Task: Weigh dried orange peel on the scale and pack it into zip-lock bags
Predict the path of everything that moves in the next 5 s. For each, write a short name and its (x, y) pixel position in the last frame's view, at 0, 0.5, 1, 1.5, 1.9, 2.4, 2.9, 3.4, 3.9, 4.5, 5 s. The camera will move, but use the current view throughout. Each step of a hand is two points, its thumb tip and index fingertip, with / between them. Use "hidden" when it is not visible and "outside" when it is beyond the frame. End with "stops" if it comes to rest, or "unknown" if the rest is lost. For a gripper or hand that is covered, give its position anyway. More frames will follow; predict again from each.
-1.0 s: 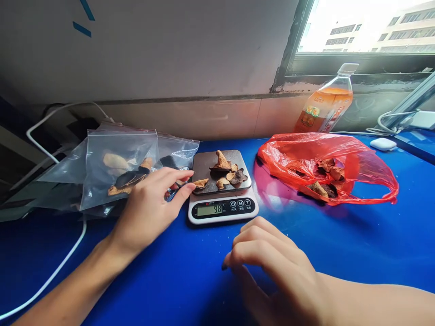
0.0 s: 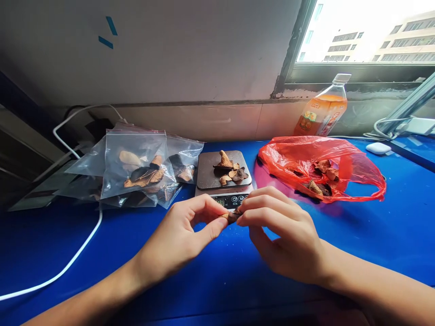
flat tapered orange peel piece: (231, 217) (242, 255) (241, 266) (236, 240) (237, 246) (233, 237) (207, 180) (211, 181) stops
left hand: (229, 218)/(231, 221) (236, 255)/(239, 255) (227, 271)/(262, 252) (223, 247)/(250, 237) (217, 250)/(245, 244) (215, 243)/(239, 238) (202, 178)/(206, 175) (206, 175)/(208, 171) (196, 177)/(202, 176) (200, 184)/(205, 183) (188, 175)/(194, 173)
right hand: (255, 221)/(239, 231) (258, 270)/(243, 277) (253, 273)/(239, 282) (252, 271)/(234, 264) (256, 271)/(238, 261) (257, 260)/(241, 256) (259, 205)/(254, 202) (277, 196)/(271, 194) (314, 162)/(308, 158) (306, 156)/(296, 148) (364, 136)/(360, 138)

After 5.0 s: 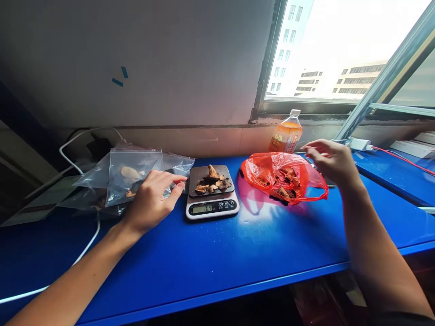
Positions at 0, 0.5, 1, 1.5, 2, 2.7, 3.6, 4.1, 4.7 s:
large curled orange peel piece: (213, 173) (213, 173) (213, 173) (213, 173) (213, 173) (214, 171) (279, 166) (286, 172) hidden
bunch of small orange peel pieces: (222, 184) (222, 184) (222, 184) (222, 184) (222, 184) (222, 184) (222, 184) (222, 184) (213, 190)
left hand: (183, 184)/(188, 182) (161, 169)/(165, 168) (149, 171)/(140, 162) (168, 178)/(167, 171) (123, 160)/(126, 158) (151, 171)/(156, 171) (164, 175)/(167, 176) (169, 178)/(172, 179) (202, 193)/(209, 177)
right hand: (310, 152)/(309, 154) (304, 167)/(307, 164) (310, 156)/(308, 154) (275, 177)/(268, 171) (270, 176)/(263, 172) (214, 180)/(207, 171) (280, 166)/(275, 160) (289, 167)/(289, 164) (227, 189)/(215, 183)

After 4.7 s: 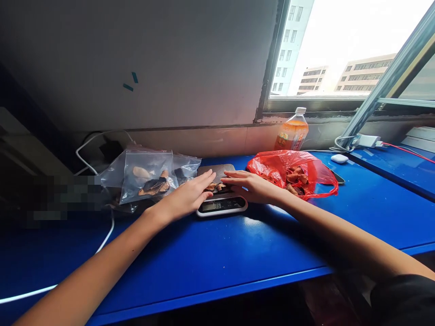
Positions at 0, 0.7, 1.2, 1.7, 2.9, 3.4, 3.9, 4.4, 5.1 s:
bunch of small orange peel pieces: (220, 187) (224, 187) (243, 166) (292, 179) hidden hidden hidden hidden hidden
left hand: (210, 191)/(216, 175) (212, 187)/(219, 185) (205, 183)/(214, 182) (207, 183)/(214, 181) (204, 189)/(213, 187) (205, 190)/(213, 187) (206, 191)/(214, 188) (208, 193)/(214, 190) (291, 192)/(300, 198)
right hand: (234, 187)/(222, 181) (226, 182)/(222, 185) (241, 159)/(242, 160) (295, 173)/(292, 173) unknown

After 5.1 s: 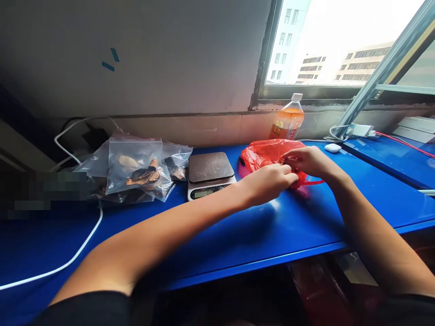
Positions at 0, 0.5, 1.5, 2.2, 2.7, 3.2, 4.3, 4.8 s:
clear zip-lock bag: (135, 166) (135, 166) (138, 168) (170, 255) (189, 232) (184, 237) (194, 256) (198, 256)
red plastic bag: (275, 160) (285, 163) (278, 164) stops
left hand: (283, 181)/(291, 186) (276, 178)/(271, 172) (152, 143)/(143, 142) (177, 197)/(198, 177) (192, 193)/(207, 180) (190, 199)/(211, 193) (208, 206)/(210, 212) (208, 206)/(208, 214)
right hand: (289, 159)/(282, 159) (284, 158)/(278, 150) (230, 199)/(227, 194) (222, 176)/(217, 177) (218, 202)/(216, 184) (220, 203)/(214, 188) (217, 216)/(217, 194) (215, 213)/(216, 196)

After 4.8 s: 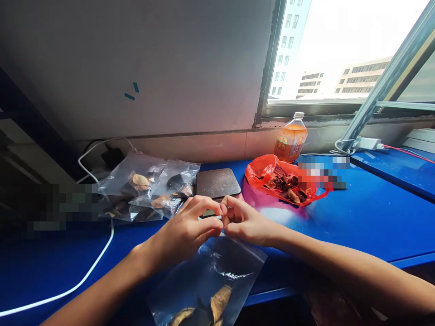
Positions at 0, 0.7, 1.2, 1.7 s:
clear zip-lock bag: (207, 281) (216, 256) (231, 262) (217, 271)
left hand: (218, 226)/(218, 234) (215, 219)/(209, 226) (206, 256)/(211, 260) (199, 244)/(195, 247)
right hand: (225, 233)/(225, 215) (223, 237)/(230, 232) (231, 262)/(238, 250) (233, 269)/(247, 248)

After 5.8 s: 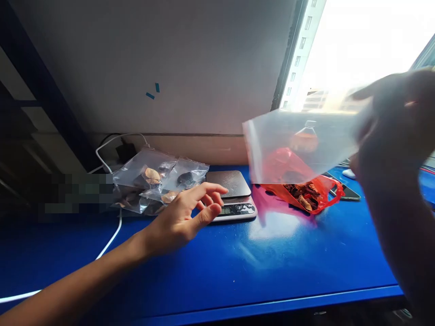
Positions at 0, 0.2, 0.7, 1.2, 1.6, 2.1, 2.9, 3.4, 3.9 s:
clear zip-lock bag: (302, 147) (235, 176) (226, 189) (231, 278) (227, 278) (226, 276) (238, 310) (225, 321) (197, 295)
left hand: (224, 202)/(230, 192) (201, 187)/(209, 190) (191, 182)/(197, 186) (208, 214)/(212, 216) (206, 208)/(208, 213) (202, 214)/(194, 232) (226, 257)/(206, 267) (220, 251)/(208, 266) (198, 219)/(175, 234)
right hand: (397, 85)/(358, 102) (270, 153)/(264, 152) (266, 168)/(259, 188) unknown

